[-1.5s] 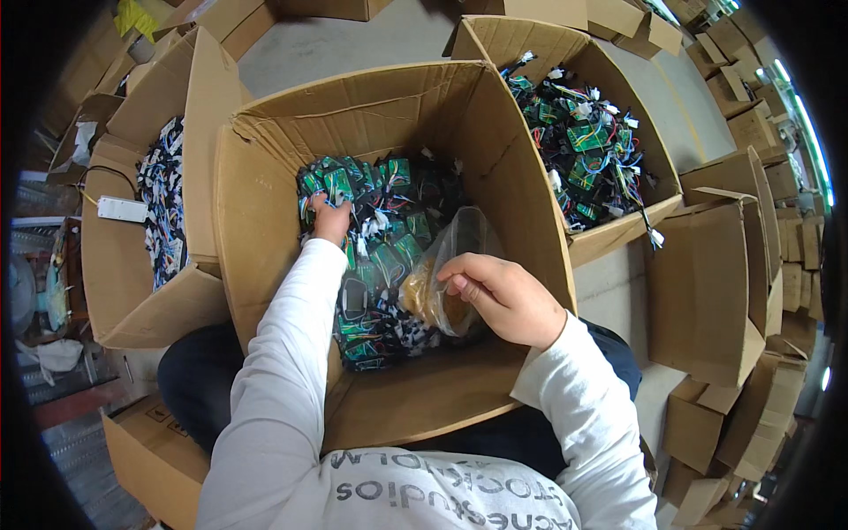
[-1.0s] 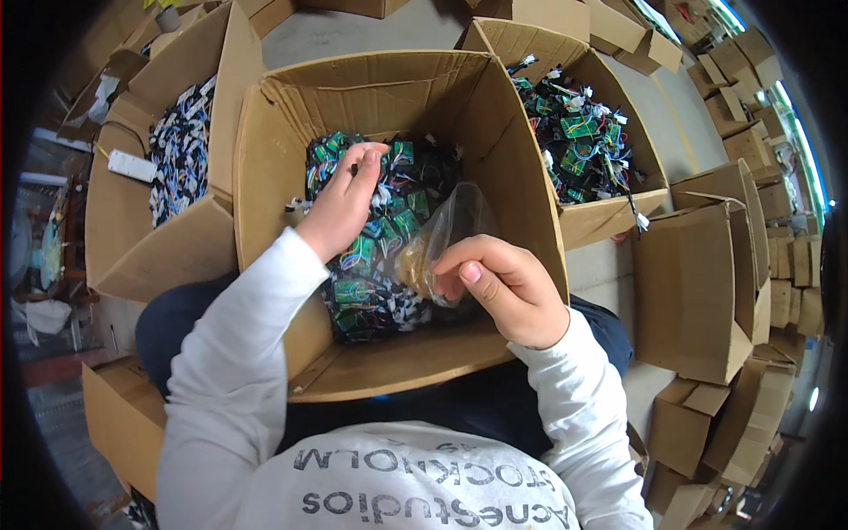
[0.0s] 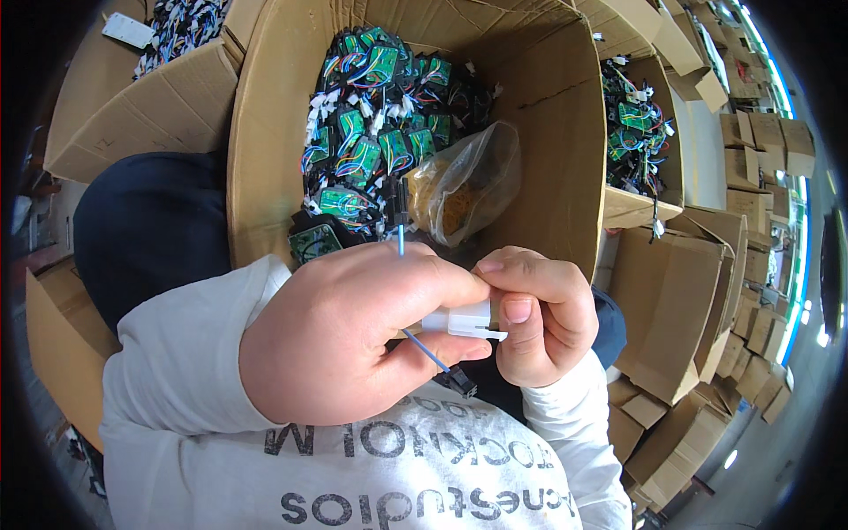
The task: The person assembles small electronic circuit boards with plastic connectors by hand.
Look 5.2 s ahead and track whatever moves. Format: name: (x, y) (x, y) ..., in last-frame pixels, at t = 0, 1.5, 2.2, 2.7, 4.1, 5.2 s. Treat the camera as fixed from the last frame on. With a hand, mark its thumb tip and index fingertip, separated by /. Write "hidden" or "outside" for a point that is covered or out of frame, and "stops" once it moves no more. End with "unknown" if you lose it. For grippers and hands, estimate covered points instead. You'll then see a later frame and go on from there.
left hand: (464, 361)/(475, 304) (470, 363)/(464, 319) (464, 359)/(458, 320) (466, 362)/(459, 323) (474, 374)/(464, 328) (463, 374)/(456, 337)
right hand: (489, 298)/(489, 275) (470, 324)/(488, 296) (464, 316)/(477, 289) (467, 316)/(486, 289) (480, 327)/(488, 301) (467, 327)/(486, 307)

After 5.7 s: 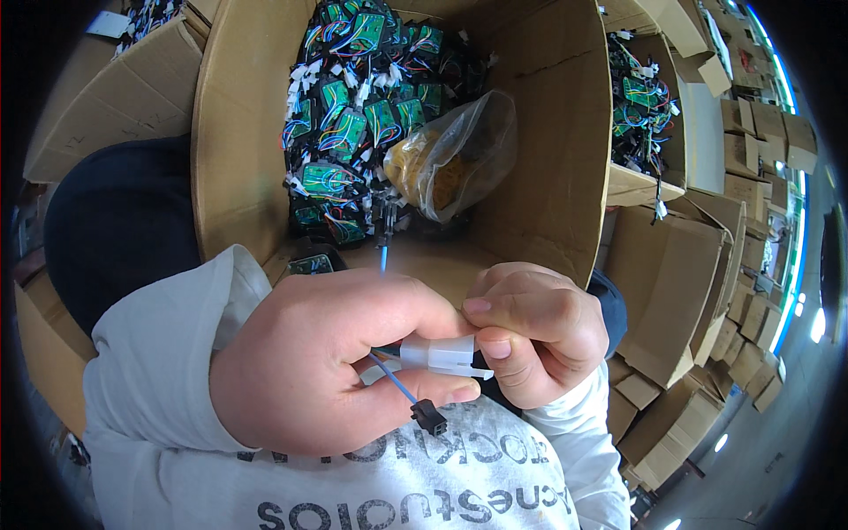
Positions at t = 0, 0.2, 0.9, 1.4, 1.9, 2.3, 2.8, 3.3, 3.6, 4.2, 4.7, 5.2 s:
green circuit board with wires and white connector: (439, 354) (438, 354) (433, 351) (433, 348) (435, 351) (433, 352) (431, 360) (430, 366) (428, 367) (430, 371) (430, 372) (425, 376)
right hand: (459, 346)/(468, 319) (458, 347)/(470, 324) (446, 347)/(460, 321) (441, 337)/(466, 315) (445, 338)/(470, 318) (460, 354)/(468, 335) (456, 360)/(465, 342) (451, 365)/(460, 341) (449, 368)/(462, 340) (446, 374)/(466, 347) (435, 373)/(461, 347) (465, 384)/(482, 354)

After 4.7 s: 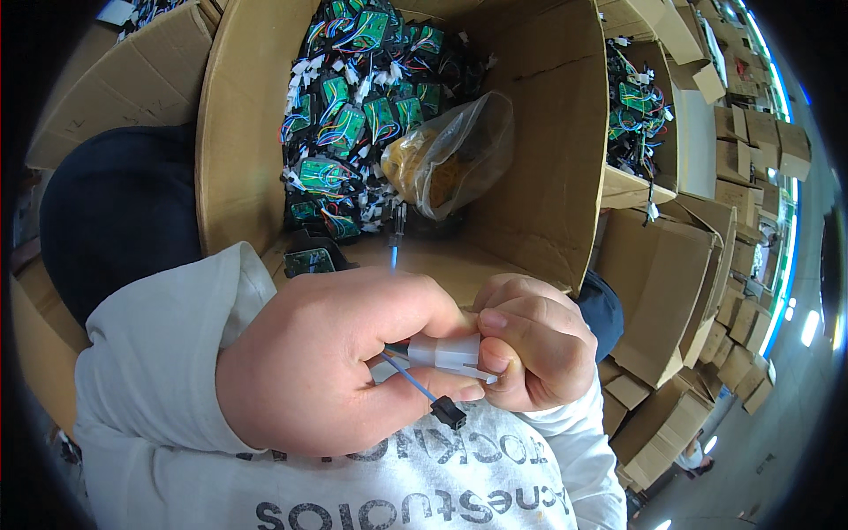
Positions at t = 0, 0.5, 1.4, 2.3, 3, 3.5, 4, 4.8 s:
green circuit board with wires and white connector: (445, 352) (442, 356) (421, 354) (370, 300) (405, 360) (413, 367) (415, 366) (416, 374)
left hand: (457, 398)/(445, 351) (454, 412)/(448, 348) (438, 398)/(444, 335) (407, 350)/(415, 276) (427, 402)/(423, 353) (427, 403)/(425, 367) (427, 408)/(421, 369) (432, 420)/(414, 380)
right hand: (448, 355)/(477, 326) (481, 361)/(498, 332) outside (585, 320)/(567, 297) (463, 351)/(444, 310) (456, 354)/(436, 300) (453, 352)/(439, 303) (445, 364)/(446, 306)

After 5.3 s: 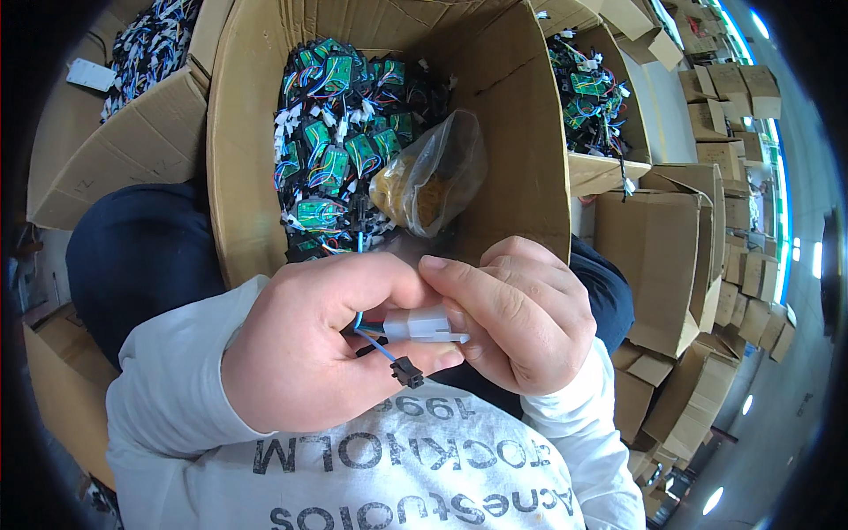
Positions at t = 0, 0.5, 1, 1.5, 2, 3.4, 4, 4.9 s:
green circuit board with wires and white connector: (417, 325) (418, 327) (421, 328) (420, 331) (420, 329) (439, 326) (437, 370) (475, 312)
left hand: (439, 366)/(422, 327) (441, 373)/(427, 327) (441, 369)/(427, 324) (435, 370)/(427, 332) (444, 369)/(429, 329) (447, 394)/(468, 311) (421, 356)/(458, 348) (405, 295)/(418, 284)
right hand: (446, 327)/(436, 258) (439, 311)/(427, 264) (441, 314)/(422, 269) (440, 315)/(427, 265) (441, 321)/(439, 260) (464, 323)/(459, 224) (412, 397)/(398, 277) (455, 326)/(469, 249)

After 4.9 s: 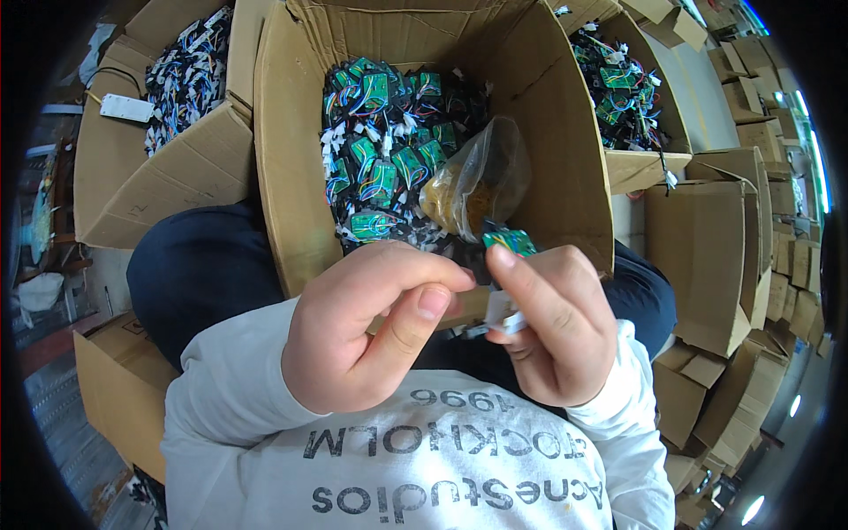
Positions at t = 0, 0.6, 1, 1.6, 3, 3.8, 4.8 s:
green circuit board with wires and white connector: (504, 311) (471, 330) (468, 331) (463, 335) (462, 338) (460, 334) (458, 343)
right hand: (490, 325)/(492, 256) (469, 348)/(479, 320) (467, 340)/(482, 319) (462, 338)/(480, 323) (461, 354)/(472, 321) (459, 349)/(468, 324) (459, 352)/(469, 330)

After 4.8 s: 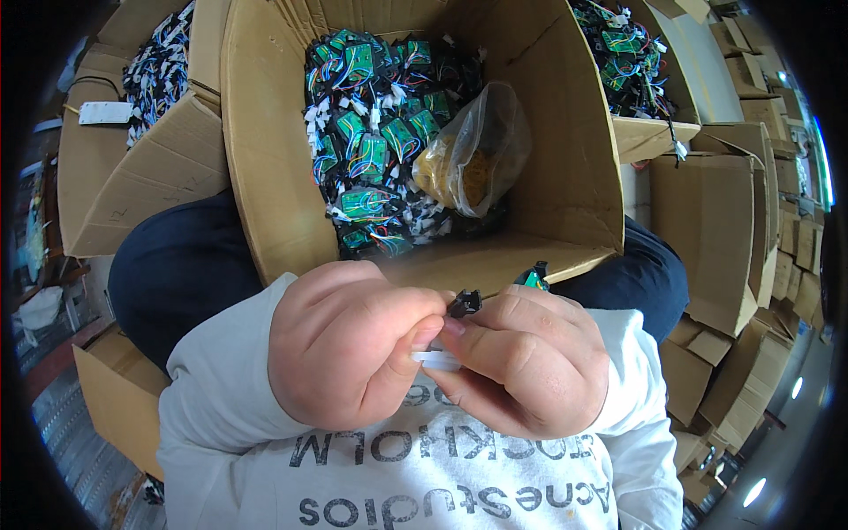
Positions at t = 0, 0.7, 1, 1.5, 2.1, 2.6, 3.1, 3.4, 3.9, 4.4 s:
green circuit board with wires and white connector: (437, 354) (473, 299) (540, 119) (563, 79) (468, 199) (471, 211) (476, 228) (490, 259) (460, 287) (460, 283)
left hand: (412, 313)/(424, 298) (412, 291)/(417, 264) (345, 169)/(343, 155) (383, 124)/(383, 124) (480, 126)/(473, 107) (473, 129)/(471, 110) (462, 125)/(464, 109) (463, 132)/(471, 117) (463, 131)/(468, 118) (467, 124)/(466, 113)
right hand: (441, 360)/(450, 338) (444, 355)/(466, 292) (525, 138)/(552, 98) (559, 90)/(571, 74) (497, 165)/(492, 178) (487, 206)/(516, 191) (475, 241)/(518, 220) (486, 284)/(478, 174) (470, 290)/(424, 231) (458, 294)/(418, 242)

